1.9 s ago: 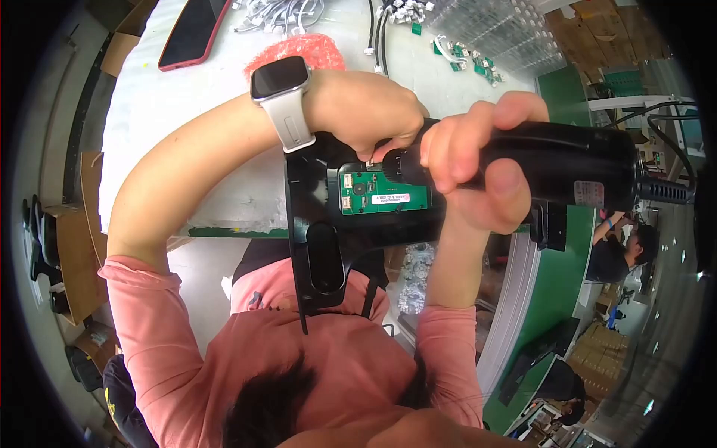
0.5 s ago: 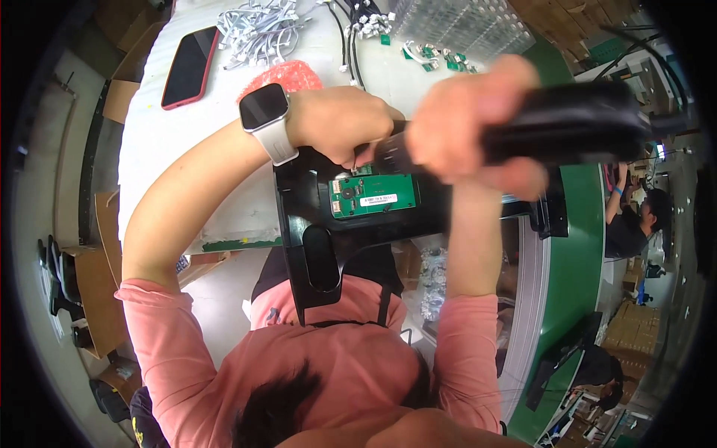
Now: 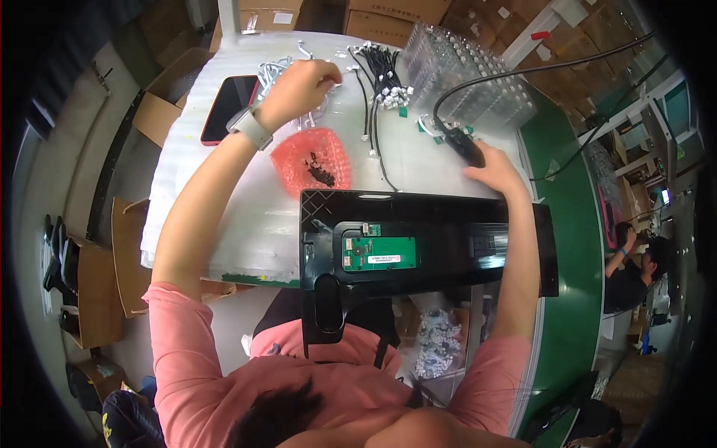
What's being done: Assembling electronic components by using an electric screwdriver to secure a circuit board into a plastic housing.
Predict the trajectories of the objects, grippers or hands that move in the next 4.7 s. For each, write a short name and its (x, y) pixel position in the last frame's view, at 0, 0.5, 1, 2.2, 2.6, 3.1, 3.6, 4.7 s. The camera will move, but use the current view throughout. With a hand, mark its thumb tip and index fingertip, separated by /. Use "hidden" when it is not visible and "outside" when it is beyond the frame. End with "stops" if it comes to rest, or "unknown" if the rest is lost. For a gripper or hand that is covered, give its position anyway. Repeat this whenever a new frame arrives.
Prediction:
short white connector cable: (327, 83) (350, 97) (391, 178) (352, 239) (350, 239) (345, 238) (371, 229) (356, 222)
left hand: (339, 86)/(340, 84) (337, 98)/(337, 92) (366, 184)/(388, 163) (328, 232)/(329, 233) (354, 246)/(357, 239) (345, 224)/(367, 216) (355, 219)/(375, 205) (350, 193)/(367, 182)
right hand: (469, 172)/(472, 147) (430, 160)/(427, 145) (394, 183)/(391, 192) (402, 238)/(415, 226) (398, 238)/(405, 225) (363, 257)/(364, 240) (400, 227)/(399, 220) (387, 246)/(394, 242)

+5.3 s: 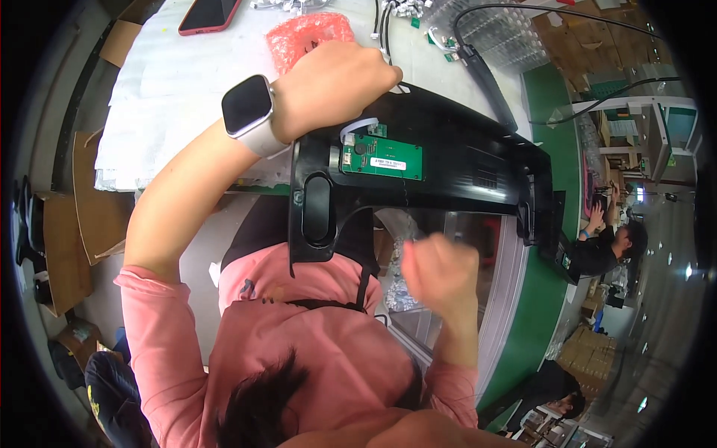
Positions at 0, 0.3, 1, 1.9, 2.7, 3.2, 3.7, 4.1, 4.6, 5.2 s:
black electric screwdriver: (490, 88) (490, 88) (490, 88) (490, 88) (490, 88) (490, 88) (490, 88) (486, 90) (606, 148) (593, 196)
black plastic housing with green board: (430, 159) (433, 159) (431, 159) (439, 160) (576, 285) (583, 288) stops
black plastic housing with green board: (558, 237) (558, 237) (558, 237) (558, 280) (569, 336) (518, 153) (434, 145) (435, 155) stops
left hand: (357, 82)/(375, 75) (366, 82)/(377, 79) (366, 83)/(374, 76) (274, 85)/(272, 78) (558, 271)/(547, 269) (383, 40)/(387, 19) (306, 63)/(315, 61) (315, 62)/(318, 51) (451, 91)/(440, 99) (464, 165)/(460, 156)
right hand: (409, 245)/(419, 257) (415, 273)/(430, 275) (414, 189)/(414, 185) (553, 299)/(548, 294) (552, 348)/(558, 346) (551, 225)/(555, 216) (507, 136)/(504, 121) (481, 101)/(481, 75) (629, 185)/(644, 133) (630, 233)/(640, 190)

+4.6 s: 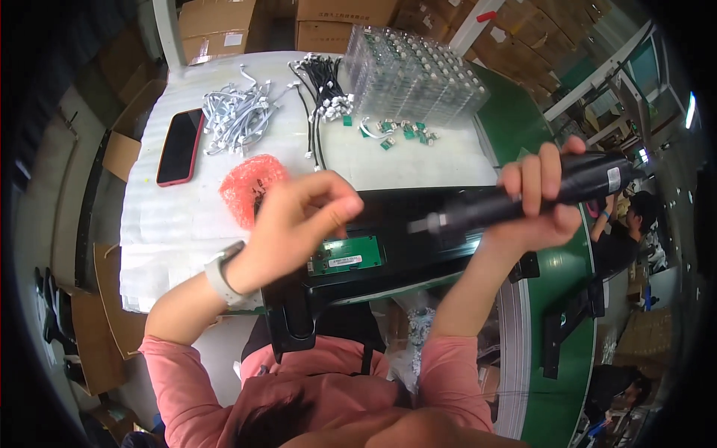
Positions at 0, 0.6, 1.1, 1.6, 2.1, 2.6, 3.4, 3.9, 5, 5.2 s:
black electric screwdriver: (524, 196) (522, 254) (519, 252) (520, 280) (510, 278) (415, 199) (386, 188) (388, 182) (371, 181) (367, 181)
tiny green circuit board: hidden hidden hidden (385, 128) (333, 220) (334, 236) (329, 235) (329, 236) hidden hidden
small black screw: hidden (393, 256) (401, 277) (433, 298) (401, 311) hidden hidden hidden hidden hidden
left hand: (356, 207)/(353, 215) (388, 266)/(384, 258) (415, 191)/(416, 186) (367, 129)/(375, 121) (319, 209)/(324, 200) (324, 228)/(329, 225) (329, 226)/(349, 213) (328, 225)/(359, 213) (320, 230)/(349, 215) (322, 232)/(351, 212)
right hand: (571, 217)/(577, 143) (591, 265)/(589, 214) (571, 246)/(561, 211) (547, 286)/(541, 256) (556, 294)/(543, 243) (408, 207)/(394, 145) (377, 202)/(366, 143) (351, 197)/(354, 149) (319, 218)/(321, 173) (314, 229)/(315, 179)

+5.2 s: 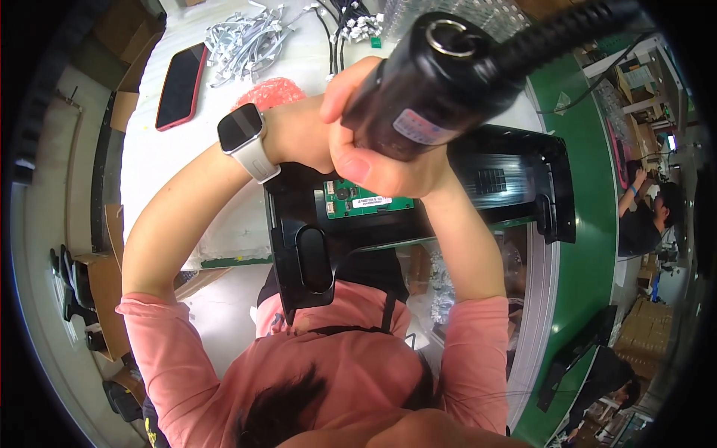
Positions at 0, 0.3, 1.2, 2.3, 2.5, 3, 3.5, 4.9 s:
black electric screwdriver: (409, 101) (549, 144) (473, 83) stops
short white connector cable: hidden hidden (290, 47) hidden hidden (348, 183) (357, 178) (325, 174)
left hand: (345, 167)/(380, 144) (339, 162)/(363, 155) (296, 45)/(291, 40) (312, 180)/(312, 182) (322, 183)/(320, 184) (321, 181)/(341, 179) (340, 175)/(343, 163) (333, 130)/(340, 117)
right hand: (335, 164)/(336, 100) (536, 207)/(535, 113) (420, 88)/(418, 79) (399, 176)/(407, 165) (394, 175)/(405, 163) (398, 178)/(409, 168) (385, 177)/(382, 165) (392, 214)/(400, 209)

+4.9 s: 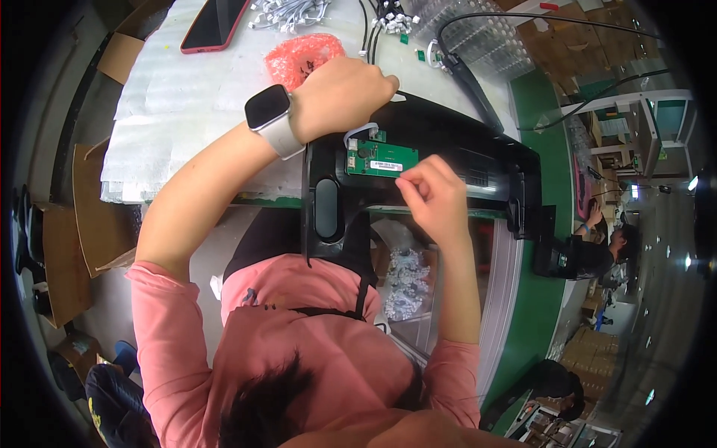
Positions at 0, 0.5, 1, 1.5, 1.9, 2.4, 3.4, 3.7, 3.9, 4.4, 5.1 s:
black electric screwdriver: (475, 93) (475, 93) (475, 93) (475, 93) (475, 93) (475, 93) (475, 93) (475, 93) (475, 93) (472, 95) (574, 179)
black plastic housing with green board: (426, 164) (426, 164) (425, 165) (424, 163) (421, 162) (429, 169) (582, 280) stops
black plastic housing with green board: (557, 249) (557, 249) (557, 249) (557, 249) (557, 249) (551, 296) (594, 263) (438, 164) (426, 173) (432, 170) (432, 170)
left hand: (363, 97)/(373, 87) (359, 95)/(373, 86) (363, 91)/(375, 85) (366, 95)/(375, 85) (376, 87)/(381, 70) (306, 145)/(304, 117) (481, 128)/(491, 98) (310, 72)/(311, 68) (322, 97)/(327, 89) (331, 73)/(330, 66) (446, 162)/(452, 158)
right hand: (399, 182)/(407, 178) (407, 203)/(414, 206) (426, 240)/(429, 230) (409, 194)/(408, 188) (479, 185)/(475, 168) (541, 314)/(539, 311) (582, 274)/(592, 267) (525, 191)/(524, 179) (503, 163)/(497, 153) (466, 104)/(466, 78) (614, 209)/(623, 164)

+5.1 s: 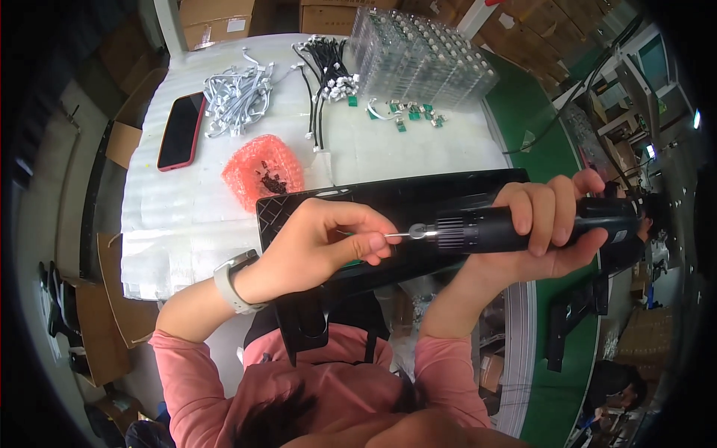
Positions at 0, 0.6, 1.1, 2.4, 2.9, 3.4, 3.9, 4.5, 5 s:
black electric screwdriver: (527, 226) (515, 225) (509, 227) (508, 272) (496, 247) (415, 192) (407, 191) (393, 179) (464, 96)
tiny green circuit board: hidden hidden hidden (370, 133) (344, 214) (336, 229) stops
small black screw: (383, 235) (372, 239) (374, 255) (402, 270) hidden hidden hidden hidden hidden
left hand: (381, 243)/(391, 234) (366, 240)/(371, 232) (384, 234)/(388, 226) (362, 138)/(365, 131) (345, 206)/(352, 202) (333, 224)/(341, 216) (341, 225)/(373, 205) (340, 219)/(361, 206) (346, 205)/(355, 197)
right hand: (599, 237)/(600, 173) (569, 226)/(564, 186) (556, 219)/(548, 185) (541, 283)/(543, 256) (536, 290)/(537, 220) (388, 214)/(388, 154) (360, 209)/(368, 158) (319, 209)/(332, 170) (441, 112)/(446, 88)

